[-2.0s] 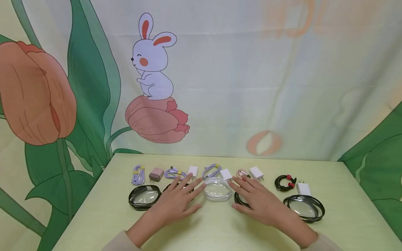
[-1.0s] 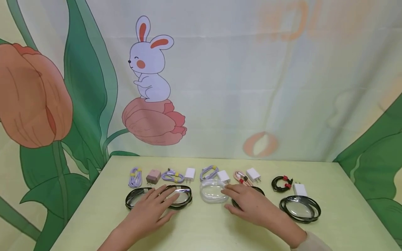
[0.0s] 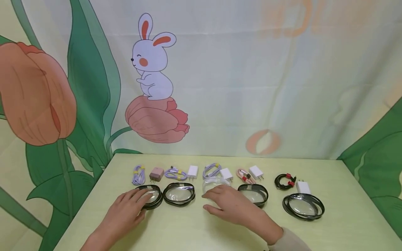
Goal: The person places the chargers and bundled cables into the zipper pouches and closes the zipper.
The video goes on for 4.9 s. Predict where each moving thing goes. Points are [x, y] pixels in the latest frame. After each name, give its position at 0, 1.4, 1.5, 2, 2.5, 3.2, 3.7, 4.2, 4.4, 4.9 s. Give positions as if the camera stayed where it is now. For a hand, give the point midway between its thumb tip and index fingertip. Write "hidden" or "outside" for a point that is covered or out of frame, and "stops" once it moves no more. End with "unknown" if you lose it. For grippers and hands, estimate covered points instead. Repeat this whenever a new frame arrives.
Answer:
black-rimmed clear zipper pouch: [149, 196] [143, 200] [143, 200] [139, 201] [140, 201] [134, 201] [131, 201] [126, 203] stops
coiled purple cable with yellow ties: [139, 175] [139, 175] [139, 175] [139, 175] [139, 175] [137, 177] [138, 181] [137, 185] [137, 186] [135, 188]
left hand: [150, 194] [147, 195] [146, 195] [145, 198] [147, 195] [143, 191] [137, 193] [132, 195] stops
right hand: [199, 193] [171, 189] [170, 188] [160, 182] [150, 175] [141, 168] [145, 179] [138, 183] stops

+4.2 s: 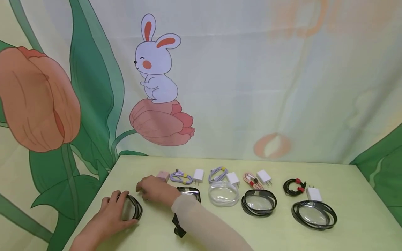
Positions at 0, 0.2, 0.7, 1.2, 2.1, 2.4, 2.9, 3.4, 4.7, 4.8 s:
black-rimmed clear zipper pouch: [131, 209] [131, 209] [131, 210] [134, 208] [140, 202] stops
coiled purple cable with yellow ties: [142, 187] [142, 188] [140, 190] [140, 189] [151, 185] [150, 188] [149, 198] hidden [149, 204] [149, 204]
left hand: [137, 198] [137, 197] [137, 199] [140, 196] [146, 194] stops
right hand: [143, 186] [144, 184] [145, 183] [147, 182] [154, 179] [153, 181] [153, 191] [150, 188] [153, 172] [155, 168]

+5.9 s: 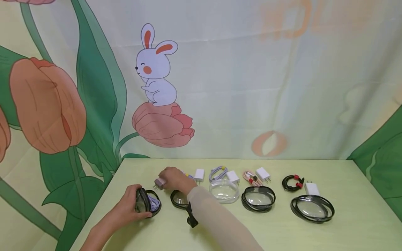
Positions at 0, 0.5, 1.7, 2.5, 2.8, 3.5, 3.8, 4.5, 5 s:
pink charger: [160, 183] [159, 182] [160, 182] [158, 186] [157, 191] [155, 195] [155, 197] hidden hidden
right hand: [161, 175] [160, 176] [157, 177] [156, 181] [155, 186] [153, 190] stops

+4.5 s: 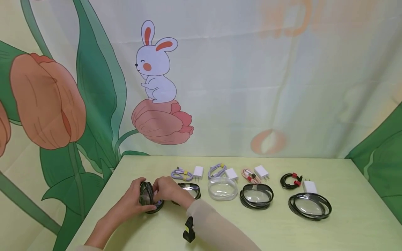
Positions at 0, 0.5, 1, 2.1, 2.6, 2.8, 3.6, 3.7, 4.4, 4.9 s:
left hand: [152, 185] [151, 185] [158, 186] [149, 189] [147, 188] [146, 189] [153, 193] stops
right hand: [156, 188] [155, 188] [158, 180] [160, 183] [162, 181] [162, 183] [162, 181] [162, 182] [163, 187] [165, 186]

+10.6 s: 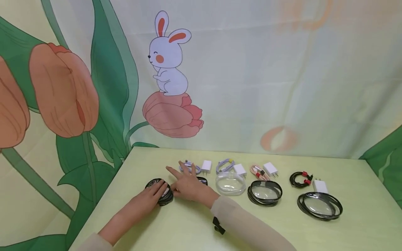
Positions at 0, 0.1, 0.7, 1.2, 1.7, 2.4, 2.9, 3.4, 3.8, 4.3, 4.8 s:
black-rimmed clear zipper pouch: [160, 192] [159, 192] [160, 192] [158, 189] [158, 188] [157, 186] [154, 185] stops
black-rimmed clear zipper pouch: [200, 183] [200, 183] [200, 183] [200, 183] [200, 183] [200, 183] [200, 183] [200, 183] [196, 188] [192, 191] [191, 193]
left hand: [163, 187] [163, 186] [163, 186] [163, 182] [161, 179] [160, 178] [160, 178] [182, 179] [187, 182] [190, 184] [183, 187]
right hand: [173, 185] [174, 186] [173, 182] [170, 188] [166, 188] [164, 184] [169, 181] [198, 165] [202, 165] [203, 165] [198, 162]

